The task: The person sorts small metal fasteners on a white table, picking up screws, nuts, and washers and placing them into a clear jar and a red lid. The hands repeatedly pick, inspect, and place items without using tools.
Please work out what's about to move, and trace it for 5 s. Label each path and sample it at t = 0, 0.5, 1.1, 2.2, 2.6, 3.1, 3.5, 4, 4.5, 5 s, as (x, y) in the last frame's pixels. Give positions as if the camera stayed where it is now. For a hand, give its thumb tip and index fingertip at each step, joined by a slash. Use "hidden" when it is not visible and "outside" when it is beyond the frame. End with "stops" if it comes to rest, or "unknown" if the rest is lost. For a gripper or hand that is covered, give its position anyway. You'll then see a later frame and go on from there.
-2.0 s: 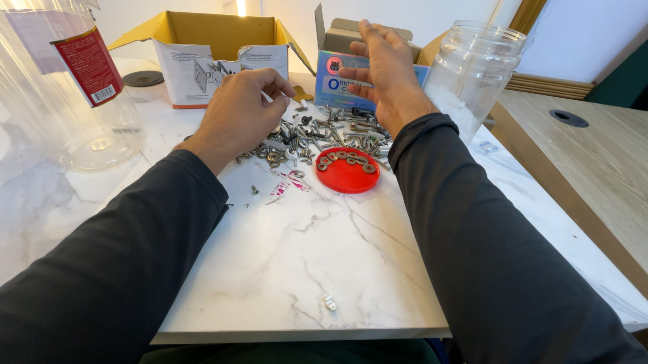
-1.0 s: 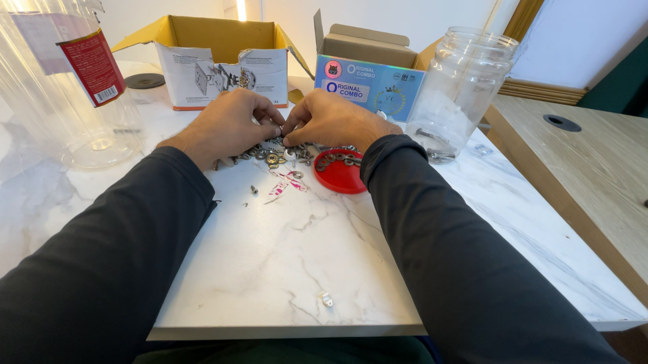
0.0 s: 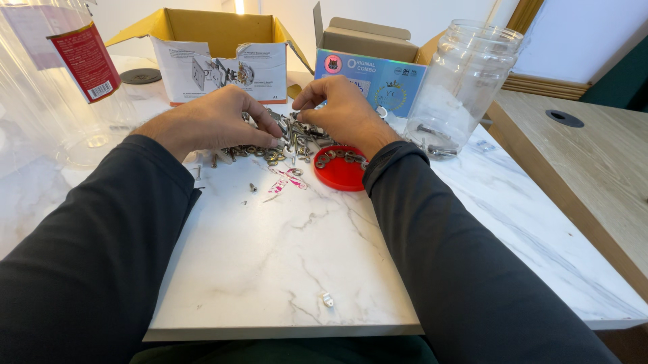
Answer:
small black screw: hidden (291, 102) (288, 69) (505, 6) hidden hidden hidden hidden hidden hidden
left hand: (276, 146)/(276, 136) (284, 108)/(282, 94) (283, 67)/(284, 56) (308, 81)/(310, 72) (305, 86)/(307, 78) (287, 98)/(287, 92) (253, 91)/(257, 89) (262, 94)/(262, 93) (269, 91)/(269, 89) (261, 99)/(258, 89)
right hand: (301, 117)/(299, 110) (296, 100)/(296, 93) (291, 80)/(296, 76) (496, 15)/outside (486, 22)/(490, 15) (372, 6)/outside (263, 107)/(268, 98) (269, 136)/(262, 130) (275, 139)/(272, 133) (295, 93)/(296, 89)

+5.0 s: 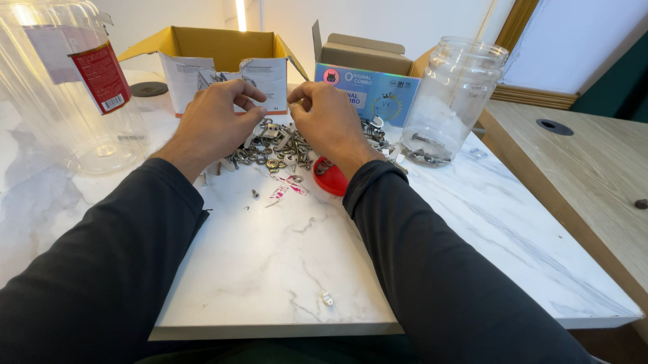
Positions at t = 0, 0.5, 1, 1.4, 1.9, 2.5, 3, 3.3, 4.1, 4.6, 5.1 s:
small white plastic piece: hidden hidden hidden hidden hidden hidden (283, 112) (276, 93) (277, 55) (261, 44) hidden
left hand: (261, 111)/(258, 102) (278, 126)/(276, 106) (270, 108)/(273, 102) (246, 115)/(250, 107) (250, 127)/(251, 123) (265, 140)/(266, 132) (279, 121)/(279, 102) (279, 110)/(279, 85) (268, 111)/(250, 69) (246, 95)/(244, 74) (202, 68)/(222, 72)
right hand: (293, 107)/(294, 103) (277, 111)/(283, 107) (285, 110)/(290, 99) (303, 138)/(301, 131) (306, 139)/(294, 131) (286, 146)/(281, 140) (285, 111)/(285, 103) (278, 95)/(280, 96) (285, 68)/(282, 66) (269, 56)/(268, 45) (272, 94)/(268, 88)

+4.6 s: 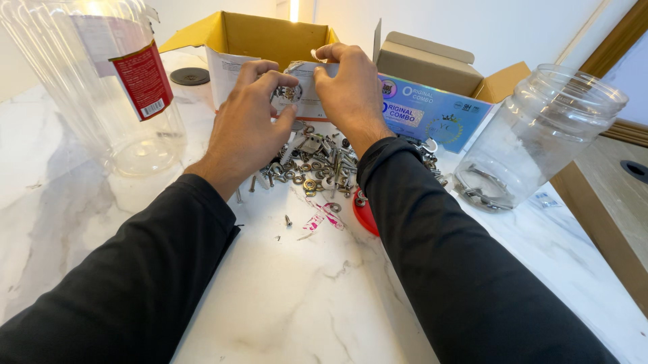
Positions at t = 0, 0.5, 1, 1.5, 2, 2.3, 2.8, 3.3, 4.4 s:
curved white cable clip: hidden hidden hidden hidden hidden hidden (302, 167) (329, 124) (316, 107)
left hand: (291, 113)/(291, 88) (247, 77)/(268, 82) (202, 63)/(248, 90) (230, 72)/(251, 95) (267, 96)/(274, 112) (282, 114)/(277, 121) (287, 116)/(281, 124) (325, 137)/(330, 118) (305, 100)/(308, 90)
right hand: (321, 68)/(321, 55) (320, 115)/(315, 106) (230, 197)/(238, 171) (214, 208)/(223, 183) (279, 171)/(270, 163) (293, 183)/(299, 161) (311, 172)/(307, 158) (331, 127)/(335, 111) (318, 115)/(325, 102)

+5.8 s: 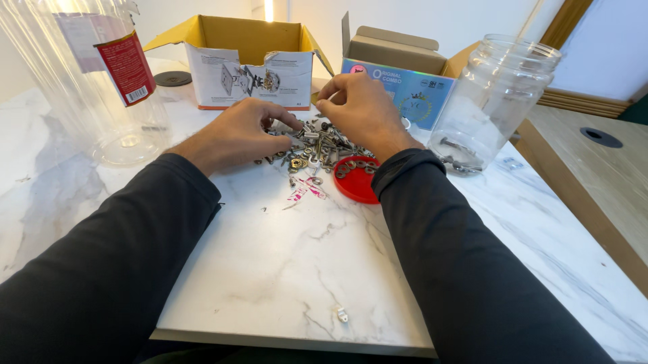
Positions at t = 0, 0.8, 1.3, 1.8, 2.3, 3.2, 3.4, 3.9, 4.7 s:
small white plastic clip: hidden (317, 119) (309, 70) (300, 19) hidden hidden hidden hidden hidden
small white plastic clip: hidden (296, 131) (296, 128) (291, 126) (292, 129) hidden hidden (292, 80) (298, 35)
left hand: (287, 147)/(295, 132) (290, 133)/(296, 125) (288, 131)/(296, 122) (284, 130)/(286, 120) (287, 132)/(290, 124) (289, 140)/(300, 124) (292, 115)/(296, 95) (282, 80)/(276, 51) (235, 67)/(239, 58)
right hand: (318, 105)/(320, 98) (323, 124)/(315, 111) (311, 89)/(314, 79) (300, 25)/(302, 14) (304, 63)/(303, 53) (314, 98)/(310, 94) (308, 99)/(306, 94) (295, 80)/(300, 86) (303, 41)/(307, 28)

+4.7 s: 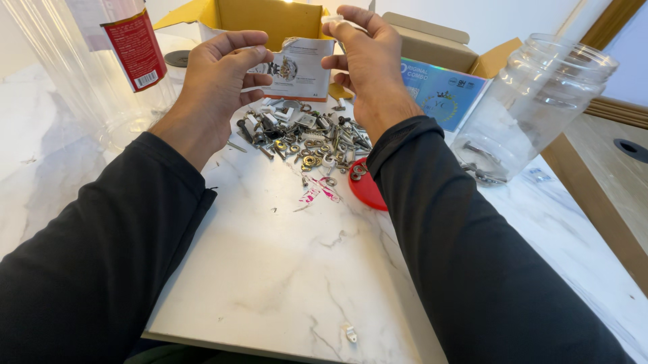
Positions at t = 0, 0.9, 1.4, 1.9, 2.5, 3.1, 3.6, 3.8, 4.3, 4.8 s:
small white plastic clip: hidden hidden hidden hidden (346, 167) (346, 167) (346, 167) (346, 158) (347, 135) (348, 112)
left hand: (261, 51)/(266, 41) (278, 117)/(299, 101) (311, 120)/(324, 111) (327, 138)/(336, 131) (322, 136)/(334, 127) (327, 149)/(333, 140) (330, 148)/(331, 138) (326, 153)/(331, 140) (321, 140)/(327, 131) (344, 130)/(348, 106)
right hand: (334, 27)/(340, 13) (311, 120)/(313, 108) (329, 158)/(334, 151) (338, 152)/(341, 149) (344, 142)/(346, 132) (349, 150)/(345, 141) (347, 149)/(346, 140) (341, 162)/(345, 154) (334, 175)/(339, 168) (343, 120)/(348, 112)

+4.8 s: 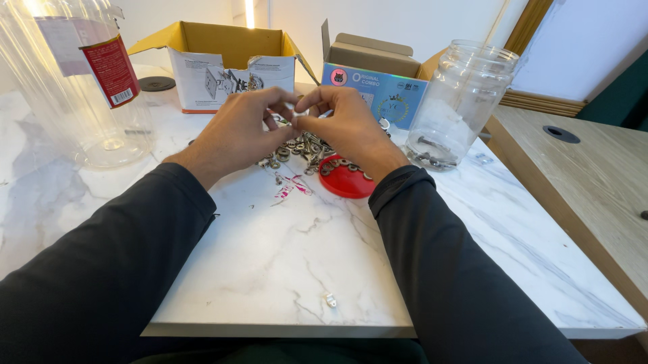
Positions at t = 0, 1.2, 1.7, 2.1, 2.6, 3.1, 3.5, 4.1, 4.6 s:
white ribbed wall plug: hidden hidden hidden hidden hidden hidden (290, 87) (271, 37) (281, 37)
left hand: (296, 132)/(297, 110) (268, 31)/(263, 36) (265, 70)/(265, 56) (280, 125)/(285, 122) (277, 121)/(286, 111) (284, 104)/(288, 74) (285, 90)/(290, 76) (265, 32)/(268, 29) (267, 39)/(267, 28)
right hand: (294, 123)/(298, 115) (276, 22)/(282, 26) (281, 55)/(279, 48) (303, 131)/(289, 124) (307, 127)/(288, 115) (293, 103)/(291, 81) (296, 93)/(295, 85) (275, 39)/(278, 36) (278, 40)/(279, 23)

